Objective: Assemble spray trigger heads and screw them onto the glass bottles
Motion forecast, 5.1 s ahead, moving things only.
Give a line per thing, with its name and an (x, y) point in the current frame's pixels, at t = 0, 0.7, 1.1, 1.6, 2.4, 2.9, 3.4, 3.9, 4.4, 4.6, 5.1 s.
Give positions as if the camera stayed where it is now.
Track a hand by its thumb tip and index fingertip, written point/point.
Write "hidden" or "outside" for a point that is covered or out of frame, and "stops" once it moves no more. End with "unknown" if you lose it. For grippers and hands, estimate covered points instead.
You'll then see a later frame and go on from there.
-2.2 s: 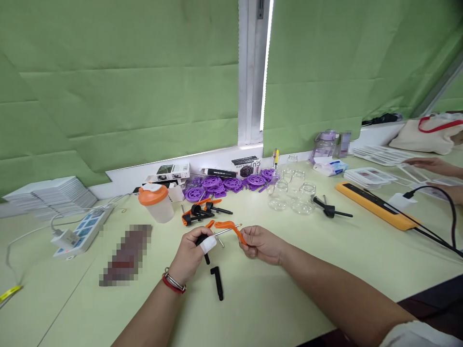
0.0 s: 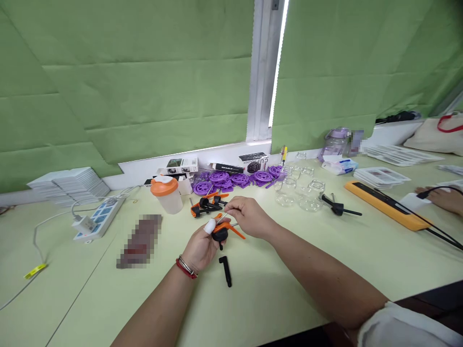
black spray pump head with metal nozzle: (220, 233) (220, 234) (220, 234) (223, 243) (210, 228) (209, 227) (211, 228) (218, 232) (216, 227) stops
long orange sprayer handle: (234, 230) (219, 228) (217, 229) (216, 235) (214, 234) (213, 232) (214, 233) (212, 229) (210, 225) stops
black plastic dip tube: (226, 271) (226, 271) (226, 271) (226, 271) (226, 271) (226, 271) (234, 242) (229, 236) stops
small metal pin: (224, 217) (220, 221) hidden hidden (242, 221) hidden hidden hidden hidden hidden hidden
left hand: (215, 218)/(227, 219) (217, 220)/(225, 225) (216, 218)/(228, 218) (231, 236)/(231, 223) (212, 214)/(211, 216) (210, 213)/(209, 216) (213, 215)/(212, 218) (221, 219)/(221, 222) (227, 235)/(221, 224) stops
right hand: (230, 210)/(225, 215) (219, 223)/(216, 219) (221, 244)/(214, 231) (226, 237)/(215, 239) (242, 223)/(241, 219) (228, 242)/(236, 245) (236, 246)/(238, 246) (231, 241)/(232, 241) (233, 239)/(233, 241) (233, 240)/(233, 243) (234, 241)/(230, 239)

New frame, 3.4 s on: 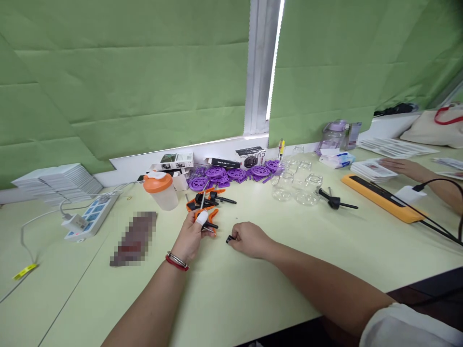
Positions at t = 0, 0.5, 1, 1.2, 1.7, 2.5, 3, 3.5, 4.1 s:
black spray pump head with metal nozzle: (206, 225) (214, 229) (211, 224) (211, 223) (211, 223) (212, 223) (212, 217) (219, 215) (221, 219)
left hand: (208, 212)/(207, 215) (216, 216)/(217, 219) (222, 232)/(217, 220) (223, 231)/(217, 221) (224, 232)/(218, 221) (223, 232)/(217, 214) (235, 244)/(214, 209) (239, 253)/(219, 202) (242, 251)/(224, 206)
right hand: (232, 242)/(235, 242) (227, 237)/(228, 237) (229, 235)/(229, 238) (229, 236)/(229, 239) (230, 237)/(226, 236) (227, 239)/(222, 231) (226, 237)/(223, 230) (229, 233)/(227, 230) (229, 230)/(227, 230)

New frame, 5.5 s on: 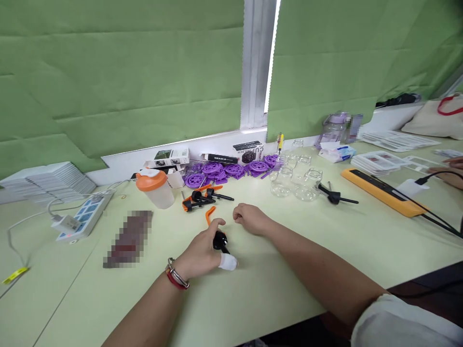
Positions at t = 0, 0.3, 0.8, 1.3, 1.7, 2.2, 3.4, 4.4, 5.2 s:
black spray pump head with metal nozzle: (219, 240) (219, 240) (217, 243) (218, 247) stops
left hand: (235, 263)/(229, 226) (234, 263)/(228, 227) (227, 258)/(228, 233) (217, 245)/(225, 235) (218, 249)/(225, 239) (217, 252)/(223, 241) (217, 251)/(220, 241) (213, 248)/(221, 237) (216, 244)/(221, 237)
right hand: (238, 220)/(236, 222) (238, 222)/(237, 224) (230, 233)/(225, 231) (223, 239)/(223, 240) (222, 243)/(217, 249) (222, 246)/(219, 250) (223, 248)/(216, 249) (223, 247)/(220, 243) (221, 247)/(222, 241)

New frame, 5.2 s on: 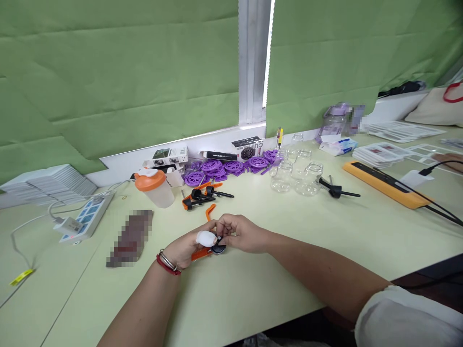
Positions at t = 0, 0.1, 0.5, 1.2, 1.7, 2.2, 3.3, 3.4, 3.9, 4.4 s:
black spray pump head with metal nozzle: (218, 246) (218, 246) (218, 246) (217, 245) (217, 245) (218, 245) (217, 245) (217, 245) (217, 245) (214, 233)
left hand: (216, 241)/(221, 235) (216, 241)/(221, 235) (216, 241)/(220, 235) (216, 232)/(222, 231) (217, 233)/(223, 232) (217, 234)/(223, 232) (217, 235)/(223, 232) (217, 236)/(224, 232) (216, 236)/(222, 233) (221, 243)/(224, 223)
right hand: (222, 244)/(222, 238) (221, 244)/(218, 238) (220, 244)/(218, 241) (219, 243)/(218, 237) (221, 243)/(218, 239) (221, 243)/(220, 239) (221, 243)/(219, 239) (222, 243)/(219, 239) (221, 243)/(218, 239) (221, 233)/(225, 237)

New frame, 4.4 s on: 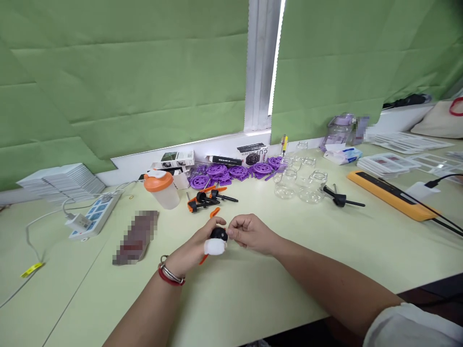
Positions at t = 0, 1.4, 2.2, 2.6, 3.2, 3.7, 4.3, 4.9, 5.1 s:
black spray pump head with metal nozzle: (218, 235) (232, 191) (232, 191) (232, 191) (232, 191) (232, 192) (232, 190) (216, 217) (220, 216)
long orange sprayer handle: (203, 258) (238, 186) (238, 186) (238, 186) (238, 186) (237, 186) (233, 179) (212, 219) (223, 205)
black plastic dip tube: hidden (249, 196) (249, 196) (249, 196) (249, 196) (248, 197) (249, 185) (240, 210) (245, 213)
small orange L-shaped lever: (213, 213) (230, 224) (345, 191) (347, 190) (354, 191) stops
clear glass bottle: (285, 184) (285, 184) (285, 184) (285, 184) (282, 183) (275, 188) (275, 186) (254, 213) (251, 216)
left hand: (226, 245)/(230, 226) (229, 235)/(236, 223) (234, 238)/(231, 218) (232, 238)/(229, 219) (220, 228)/(215, 211) (227, 202)/(228, 186) (232, 197)/(236, 187) (222, 225)/(224, 209) (229, 225)/(228, 205)
right hand: (226, 235)/(230, 240) (238, 223)/(233, 225) (357, 198)/(355, 199) (360, 189)/(356, 196) (282, 179)/(285, 167) (269, 197)/(286, 177) (273, 197)/(278, 179) (268, 221)/(254, 202) (263, 228)/(249, 206)

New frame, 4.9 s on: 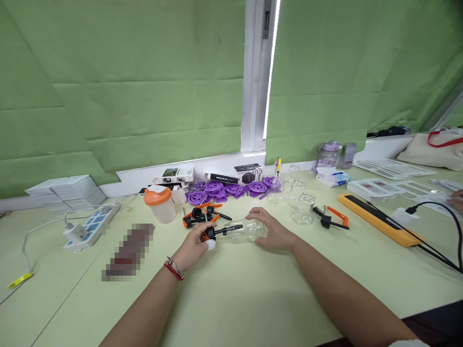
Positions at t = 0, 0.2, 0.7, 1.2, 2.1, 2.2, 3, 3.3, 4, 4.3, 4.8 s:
black spray pump head with metal nozzle: (210, 233) (214, 232) (214, 232) (216, 234) (215, 234) (215, 234) (214, 232) (215, 235) (216, 235) (218, 236) (179, 215)
long orange sprayer handle: (205, 235) (217, 222) (220, 222) (220, 223) (218, 221) (218, 221) (217, 222) (218, 221) (217, 219) (218, 222) (175, 219)
black plastic dip tube: (234, 227) (238, 230) (239, 233) (240, 235) (238, 233) (239, 234) (238, 232) (239, 234) (239, 234) (240, 238) hidden
clear glass bottle: (246, 230) (243, 234) (242, 235) (241, 235) (240, 233) (241, 234) (239, 232) (240, 235) (240, 235) (243, 238) (191, 222)
clear glass bottle: (304, 209) (304, 209) (304, 209) (304, 209) (304, 209) (304, 209) (304, 209) (304, 209) (304, 209) (304, 209) (295, 202)
left hand: (214, 242)/(218, 225) (220, 242)/(221, 222) (221, 240)/(219, 226) (222, 243)/(219, 229) (221, 243)/(217, 230) (221, 244)/(217, 230) (220, 241)/(216, 228) (220, 242)/(216, 229) (219, 243)/(218, 229) (219, 245)/(222, 230) (182, 224)/(181, 203)
right hand: (259, 240)/(246, 220) (254, 246)/(240, 224) (252, 248)/(241, 224) (251, 224)/(246, 216) (250, 222)/(242, 219) (252, 216)/(242, 225) (251, 222)/(243, 213) (249, 218)/(241, 227) (246, 221)/(239, 224) (247, 219)/(243, 239) (278, 197)/(286, 187)

